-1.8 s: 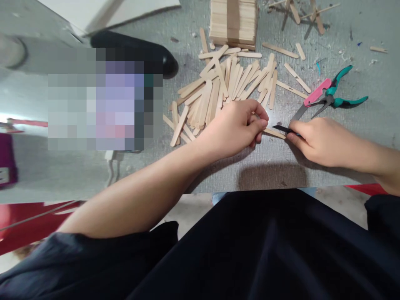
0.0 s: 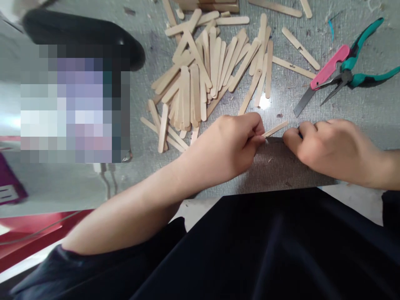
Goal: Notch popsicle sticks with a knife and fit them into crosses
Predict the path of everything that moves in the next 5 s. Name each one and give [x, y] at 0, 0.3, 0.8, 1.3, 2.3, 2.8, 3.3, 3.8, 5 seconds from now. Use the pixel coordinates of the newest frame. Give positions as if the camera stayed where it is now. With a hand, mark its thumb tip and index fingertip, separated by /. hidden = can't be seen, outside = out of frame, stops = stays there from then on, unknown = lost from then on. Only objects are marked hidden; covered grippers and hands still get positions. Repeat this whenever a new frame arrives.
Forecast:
wooden popsicle stick: [267, 134] [267, 137] [269, 141] [269, 142] [269, 138] [270, 130] [270, 126] [278, 126] [270, 125]
blue-handled utility knife: [301, 145] [302, 143] [304, 141] [305, 138] [306, 137] [308, 129] [311, 123] [334, 116] [314, 132]
left hand: [256, 142]/[256, 146] [258, 141]/[268, 144] [257, 146]/[272, 143] [261, 141]/[276, 140] [264, 140]/[272, 131] [269, 136]/[261, 122] [267, 130]/[259, 117] [283, 132]/[275, 129] [260, 125]/[270, 135]
right hand: [310, 135]/[299, 145] [303, 137]/[300, 150] [303, 137]/[305, 153] [322, 131]/[311, 147] [317, 132]/[312, 146] [310, 122]/[307, 137] [311, 115]/[308, 127] [304, 118]/[294, 101] [301, 129]/[306, 128]

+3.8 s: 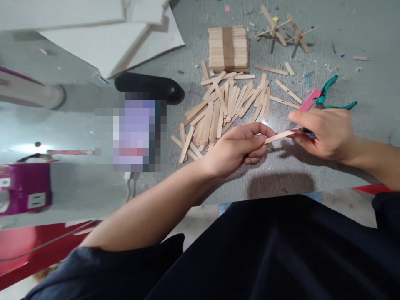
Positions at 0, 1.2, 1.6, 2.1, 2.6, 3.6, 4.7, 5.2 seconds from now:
wooden popsicle stick: [273, 138] [268, 140] [267, 143] [266, 143] [265, 144] [268, 162] [273, 167] [274, 167]
blue-handled utility knife: [314, 132] [303, 146] [298, 148] [297, 149] [299, 150] [308, 163] [311, 169] [311, 169]
left hand: [276, 142]/[271, 141] [260, 141]/[268, 148] [260, 143]/[265, 155] [262, 144]/[264, 153] [261, 148]/[253, 158] [260, 167]/[253, 178] [267, 173]/[261, 185] [267, 172]/[261, 185]
right hand: [292, 134]/[285, 123] [292, 143]/[297, 143] [292, 145]/[295, 146] [294, 144]/[293, 147] [299, 140]/[294, 148] [299, 157]/[302, 166] [310, 163]/[308, 173] [311, 160]/[310, 172]

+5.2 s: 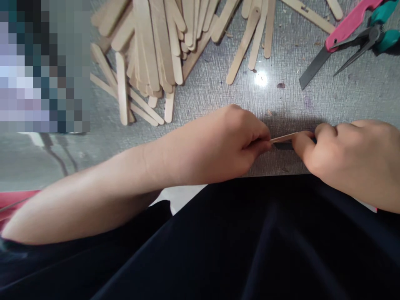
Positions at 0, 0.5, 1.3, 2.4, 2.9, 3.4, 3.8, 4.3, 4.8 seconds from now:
wooden popsicle stick: [274, 140] [273, 140] [268, 85] hidden [323, 148] [317, 122] [275, 64] [269, 117] [267, 139]
blue-handled utility knife: [325, 148] [326, 148] [336, 103] [352, 88] [355, 83] [359, 77] [326, 102] [315, 139] [309, 154]
left hand: [263, 146]/[255, 162] [263, 146]/[257, 161] [284, 44]/[262, 123] unknown
right hand: [330, 137]/[322, 151] [332, 135]/[324, 151] [323, 85]/[313, 86] [325, 65]/[322, 78] unknown

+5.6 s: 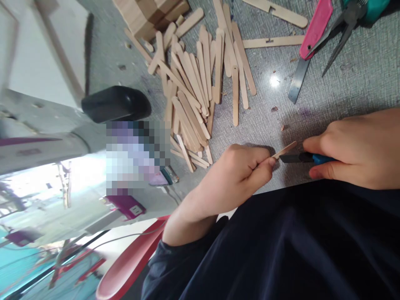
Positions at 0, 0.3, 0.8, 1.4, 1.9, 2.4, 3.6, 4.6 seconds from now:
wooden popsicle stick: [277, 155] [277, 155] [277, 157] [275, 152] [276, 150] [263, 124] [283, 109] [276, 118]
blue-handled utility knife: [325, 158] [326, 159] [326, 160] [321, 155] [319, 154] [313, 131] [333, 141] [321, 127]
left hand: [272, 162]/[256, 183] [273, 163]/[256, 184] [272, 163]/[255, 184] [273, 161]/[259, 185] [276, 159]/[269, 181] [260, 135]/[249, 157] [278, 125]/[272, 146] [278, 128]/[260, 147]
right hand: [306, 171]/[312, 167] [308, 170]/[317, 169] [304, 168]/[316, 170] [306, 167]/[319, 159] [305, 160]/[318, 153] [295, 141]/[301, 128] [284, 128]/[317, 141] [318, 120]/[317, 128]

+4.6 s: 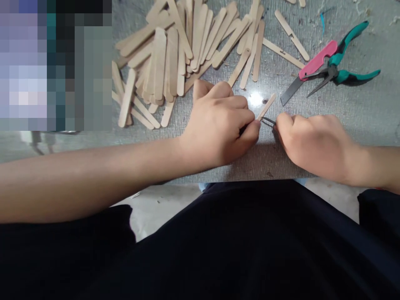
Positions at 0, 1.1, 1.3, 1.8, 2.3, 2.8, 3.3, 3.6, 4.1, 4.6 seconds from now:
wooden popsicle stick: [261, 116] [262, 114] [262, 114] [261, 114] [261, 114] [260, 115] [263, 117] [267, 138] [264, 142] [272, 149]
blue-handled utility knife: [291, 139] [294, 135] [293, 135] [290, 135] [288, 138] [288, 136] [306, 144] [293, 162] [294, 159] [295, 155]
left hand: [258, 125]/[235, 134] [258, 124]/[238, 133] [257, 126]/[238, 132] [256, 124]/[237, 135] [253, 120]/[243, 133] [256, 125]/[242, 135] [245, 147]/[256, 90] [263, 145]/[267, 134] [281, 153]/[257, 148] [272, 145]/[261, 157]
right hand: [291, 132]/[288, 140] [298, 131]/[288, 134] [298, 130]/[288, 133] [297, 128]/[289, 134] [299, 129]/[285, 139] [295, 128]/[280, 134] [277, 142]/[301, 155] [276, 154]/[287, 162] [281, 150]/[284, 159] [275, 156]/[296, 165]

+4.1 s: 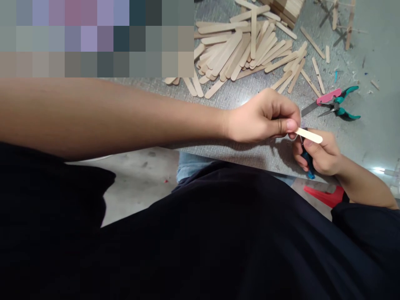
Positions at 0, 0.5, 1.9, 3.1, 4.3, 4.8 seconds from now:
wooden popsicle stick: [299, 132] [294, 142] [299, 128] [290, 110] stops
blue-handled utility knife: [308, 153] [307, 152] [311, 157] [322, 149] [314, 146] [311, 141]
left hand: [316, 138]/[285, 138] [295, 139]/[283, 147] [316, 130]/[288, 138] [288, 116]/[281, 125] [288, 115]/[268, 133] [295, 114]/[270, 134]
right hand: [302, 143]/[297, 154] [294, 149]/[302, 162] [300, 137]/[302, 156] [306, 125]/[296, 141] [294, 147]/[300, 155] [288, 142]/[295, 147]

